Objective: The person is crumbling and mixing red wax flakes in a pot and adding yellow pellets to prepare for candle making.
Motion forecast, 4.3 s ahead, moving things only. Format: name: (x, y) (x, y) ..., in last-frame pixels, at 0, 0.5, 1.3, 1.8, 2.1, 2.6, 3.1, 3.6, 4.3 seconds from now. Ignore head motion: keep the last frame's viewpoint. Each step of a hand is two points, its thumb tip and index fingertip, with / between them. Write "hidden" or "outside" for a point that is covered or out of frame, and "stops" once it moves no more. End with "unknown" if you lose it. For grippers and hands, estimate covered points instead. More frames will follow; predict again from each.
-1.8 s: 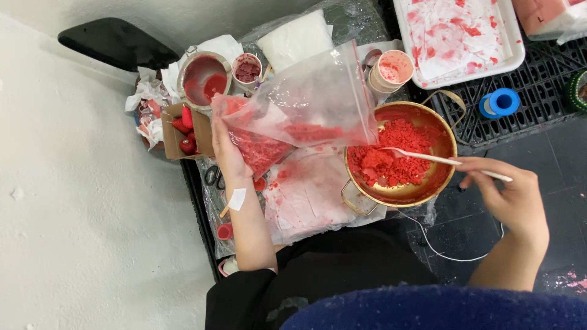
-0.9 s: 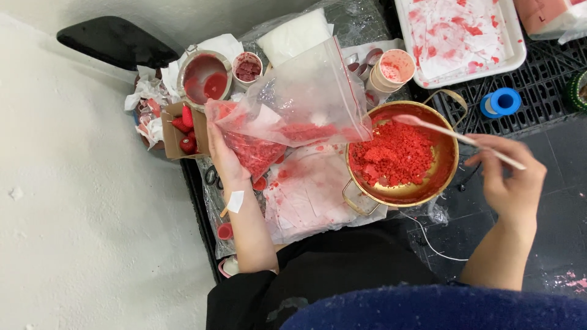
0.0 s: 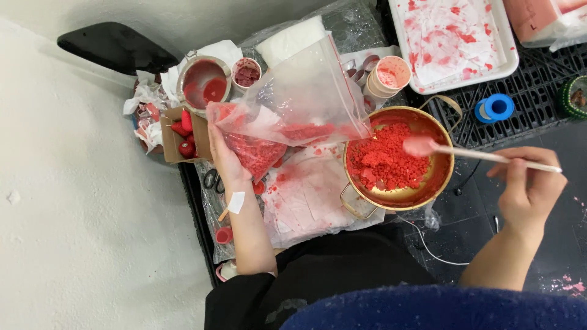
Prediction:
pink plastic spoon: (477, 155) (477, 151) (258, 167) (246, 191) stops
clear zip bag of red wax flakes: (285, 108) (258, 102) (173, 129) (189, 123) (226, 108) (288, 82) outside outside (381, 9)
left hand: (210, 125)/(211, 105) (184, 135)/(189, 113) (118, 195)/(122, 172) (136, 180)/(142, 158) (171, 149)/(172, 129) (244, 113)/(210, 103) (278, 112)/(256, 89) (285, 116)/(274, 94) (314, 152)/(315, 133)
right hand: (523, 153)/(518, 152) (501, 169)/(498, 163) (263, 181)/(267, 173) (253, 196)/(231, 169) (294, 82)/(292, 65) (341, 51)/(332, 61) outside (422, 9)/(426, 2) (420, 13)/(429, 3)

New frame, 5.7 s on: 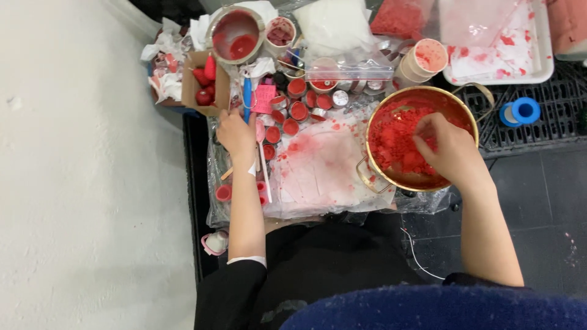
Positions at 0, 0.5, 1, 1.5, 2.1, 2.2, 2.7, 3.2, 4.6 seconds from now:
blue silicone spatula: (248, 108) (248, 108) (237, 121) (229, 145) (311, 107) (323, 102) (367, 79) (398, 88) (424, 125)
left hand: (254, 112)/(241, 115) (248, 112)/(236, 113) (241, 114)/(231, 109) (236, 133)/(233, 134) (312, 109)/(308, 99) (321, 109)/(319, 100) (343, 97)/(340, 89) (377, 119)/(378, 110) (388, 140)/(395, 130)
right hand: (418, 139)/(423, 127) (396, 168)/(410, 140) (398, 168)/(400, 153) (398, 170)/(395, 156) (400, 143)/(410, 130) (409, 141)/(420, 130) (430, 142)/(434, 131) (432, 139)/(431, 121) (430, 139)/(431, 132)

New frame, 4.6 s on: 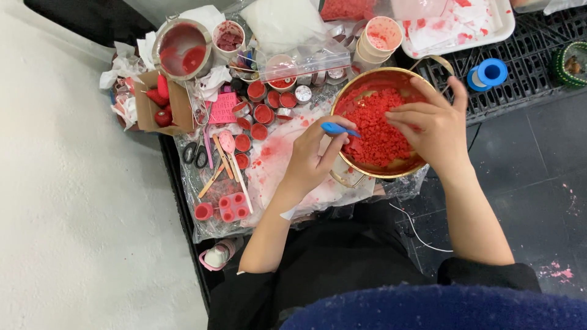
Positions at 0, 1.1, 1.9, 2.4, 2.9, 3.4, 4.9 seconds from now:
blue silicone spatula: (343, 131) (341, 126) (338, 127) (338, 125) (339, 125) (369, 140) (442, 145)
left hand: (344, 135)/(348, 125) (347, 133)/(350, 126) (345, 133)/(347, 129) (345, 131)/(347, 127) (347, 131)/(349, 126) (368, 145)/(373, 132) (314, 135)/(328, 143)
right hand: (391, 123)/(391, 115) (396, 186)/(389, 176) (398, 187)/(386, 175) (394, 185)/(386, 173) (395, 189)/(386, 178) (389, 167)/(416, 138) (457, 136)/(452, 147)

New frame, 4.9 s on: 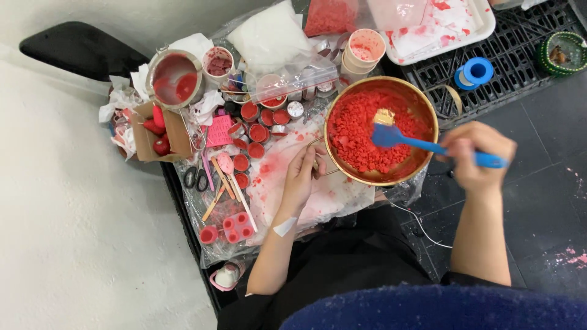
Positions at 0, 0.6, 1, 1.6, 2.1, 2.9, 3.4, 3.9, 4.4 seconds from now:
blue silicone spatula: (436, 148) (427, 135) (466, 125) (436, 105) (417, 90) (438, 127) (426, 150) (456, 138) (420, 144)
left hand: (310, 149)/(325, 155) (316, 154)/(326, 161) (311, 149)/(317, 148) (318, 152)/(307, 132) (318, 151)/(307, 132) (328, 154)/(320, 126) (327, 156)/(320, 133) (333, 166)/(323, 156) (342, 171)/(327, 161)
right hand: (450, 138)/(446, 148) (463, 122)/(451, 140) (470, 121)/(492, 117) (433, 110)/(442, 109) (418, 94)/(427, 91) (461, 112)/(466, 119) (438, 144)/(431, 152) (482, 124)/(459, 144) (436, 138)/(428, 149)

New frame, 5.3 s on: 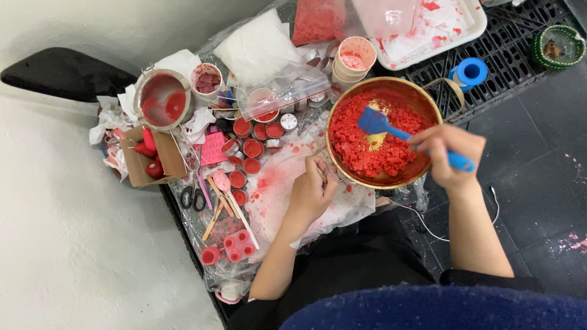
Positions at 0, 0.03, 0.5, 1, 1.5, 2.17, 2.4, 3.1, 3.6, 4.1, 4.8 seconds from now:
blue silicone spatula: (413, 139) (413, 143) (458, 149) (443, 159) (440, 140) (433, 150) (487, 139) (456, 136) (445, 113) (445, 115) (410, 130)
left hand: (331, 175)/(321, 165) (331, 175)/(321, 166) (330, 174)/(320, 166) (333, 172)/(322, 168) (334, 173)/(321, 168) (336, 174)/(323, 168) (336, 174)/(323, 168) (336, 173)/(323, 169) (329, 173)/(320, 164) (329, 171)/(318, 165) (325, 169)/(313, 139)
right hand: (450, 131)/(435, 142) (449, 134)/(434, 146) (498, 139)/(461, 151) (485, 143)/(446, 162) (483, 124)/(453, 142) (479, 135)/(453, 152) (552, 135)/(505, 147) (497, 128)/(477, 142) (470, 89)/(457, 100) (484, 93)/(464, 110) (430, 121)/(426, 134)

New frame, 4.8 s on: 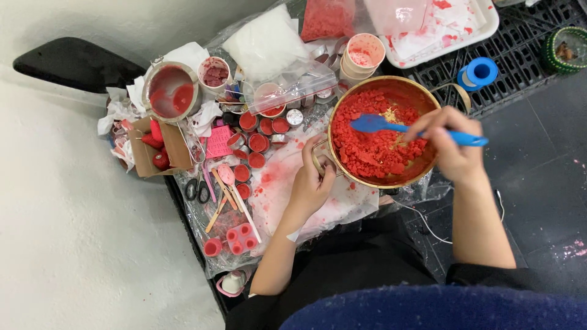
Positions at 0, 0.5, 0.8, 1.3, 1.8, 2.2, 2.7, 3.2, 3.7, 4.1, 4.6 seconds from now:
blue silicone spatula: (417, 131) (457, 127) (459, 141) (444, 145) (439, 147) (432, 155) (426, 159) (451, 142) (400, 184) (405, 164) (396, 154)
left hand: (330, 169)/(319, 138) (323, 167)/(309, 138) (303, 172)/(299, 160) (311, 195)/(310, 179) (321, 197)/(319, 192) (343, 153)/(330, 149) (330, 160)/(335, 148) (342, 175)/(327, 182) (339, 171)/(329, 176) stops
right hand: (437, 122)/(433, 135) (491, 119)/(468, 139) (494, 129)/(470, 147) (490, 136)/(464, 153) (478, 139)/(455, 152) (466, 148)/(446, 161) (455, 152)/(439, 165) (482, 131)/(457, 149) (417, 191)/(398, 183) (435, 158)/(406, 161) (434, 143)/(408, 152)

